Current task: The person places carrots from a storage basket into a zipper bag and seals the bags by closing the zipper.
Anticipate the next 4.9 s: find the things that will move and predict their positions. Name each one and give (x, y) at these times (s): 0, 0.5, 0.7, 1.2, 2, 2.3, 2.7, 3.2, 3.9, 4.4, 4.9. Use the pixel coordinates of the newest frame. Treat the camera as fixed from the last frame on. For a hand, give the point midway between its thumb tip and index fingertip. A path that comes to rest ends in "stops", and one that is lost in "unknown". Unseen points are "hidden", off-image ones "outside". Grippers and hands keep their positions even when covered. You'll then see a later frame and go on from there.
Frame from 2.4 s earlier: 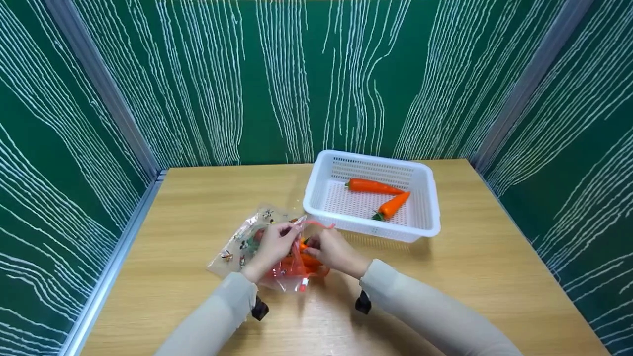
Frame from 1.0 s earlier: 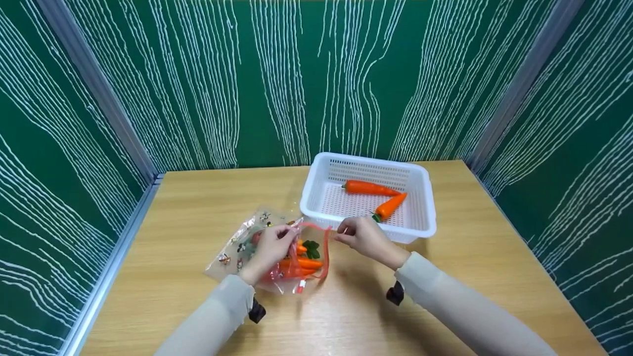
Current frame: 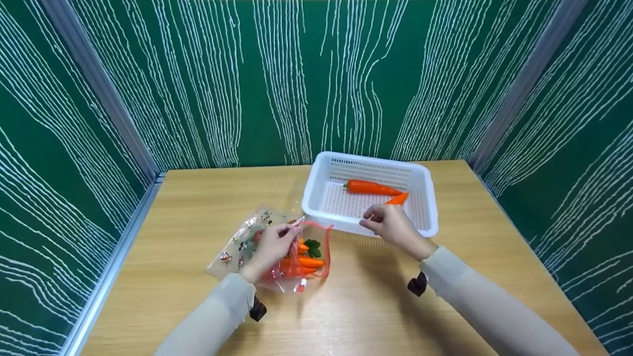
carrot with green leaves: (396, 202) (396, 202) (396, 202) (396, 202) (388, 208) (387, 209) (386, 211) (387, 215) (385, 200) stops
right hand: (374, 221) (384, 209) (388, 204) (391, 206) (395, 212) (395, 212) (395, 212) (395, 216) (393, 202) (390, 197) (389, 198)

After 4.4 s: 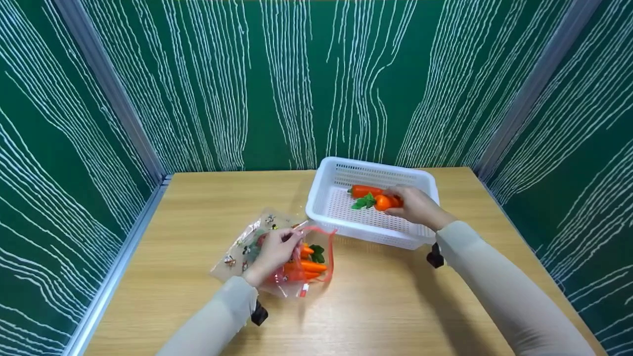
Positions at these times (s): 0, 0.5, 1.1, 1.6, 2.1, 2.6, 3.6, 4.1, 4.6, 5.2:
carrot with green leaves: (389, 203) (387, 205) (385, 211) (380, 220) (374, 227) (367, 235) (347, 252) (336, 257) (323, 261) (314, 261)
right hand: (395, 203) (393, 204) (390, 213) (383, 220) (377, 228) (370, 236) (353, 253) (347, 258) (339, 261) (324, 260)

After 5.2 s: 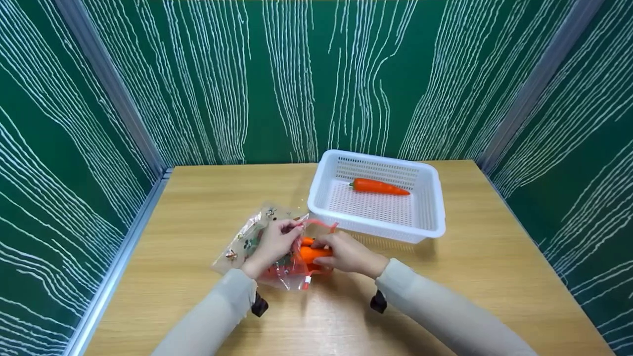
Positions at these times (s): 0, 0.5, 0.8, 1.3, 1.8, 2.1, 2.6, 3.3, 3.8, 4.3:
carrot with green leaves: (316, 255) (311, 254) (313, 255) (316, 256) (315, 255) (311, 253) (304, 255) stops
right hand: (326, 254) (318, 252) (325, 253) (340, 258) (339, 255) (333, 252) (321, 255) (331, 249) (358, 231) (381, 218)

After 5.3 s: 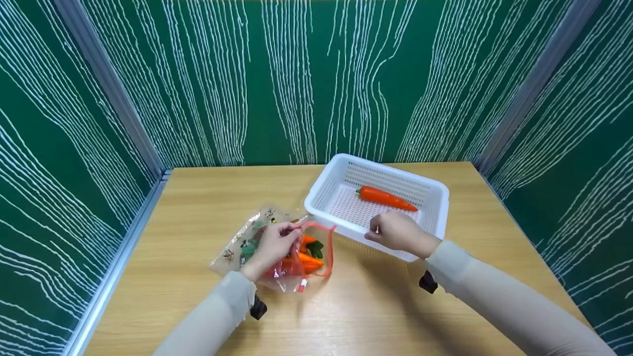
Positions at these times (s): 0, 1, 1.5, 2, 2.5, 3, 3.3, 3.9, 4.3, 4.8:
long carrot with short stem: (385, 199) (385, 199) (385, 199) (385, 199) (385, 199) (387, 193) (385, 203) (381, 200) (374, 190) (375, 191)
right hand: (380, 233) (380, 210) (380, 198) (386, 192) (390, 197) (393, 201) (394, 210) (393, 209) (385, 197) (383, 194)

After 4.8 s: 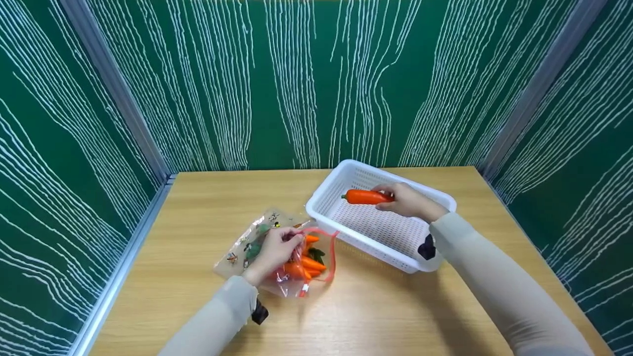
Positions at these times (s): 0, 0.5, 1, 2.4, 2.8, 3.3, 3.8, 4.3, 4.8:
long carrot with short stem: (372, 198) (370, 202) (366, 210) (347, 243) (336, 252) (326, 254) (318, 257) (311, 257) (308, 257)
right hand: (385, 199) (384, 204) (381, 213) (362, 245) (357, 253) (346, 256) (341, 260) (324, 255) (322, 258)

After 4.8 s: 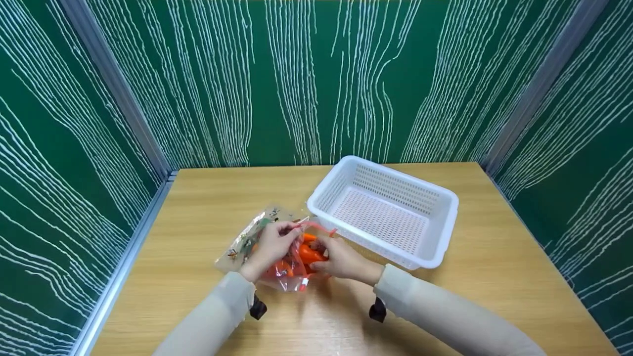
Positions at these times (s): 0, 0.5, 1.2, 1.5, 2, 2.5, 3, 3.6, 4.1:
clear printed zipper bag with red zip: (277, 251) (277, 251) (277, 251) (276, 251) (277, 249) (280, 248) (282, 245) (283, 238) (284, 229)
left hand: (314, 229) (314, 229) (314, 229) (313, 229) (311, 226) (308, 217) (307, 210) (303, 198) (297, 196)
right hand: (323, 255) (337, 255) (330, 255) (321, 256) (323, 254) (340, 233) (336, 229) (329, 222) (339, 205)

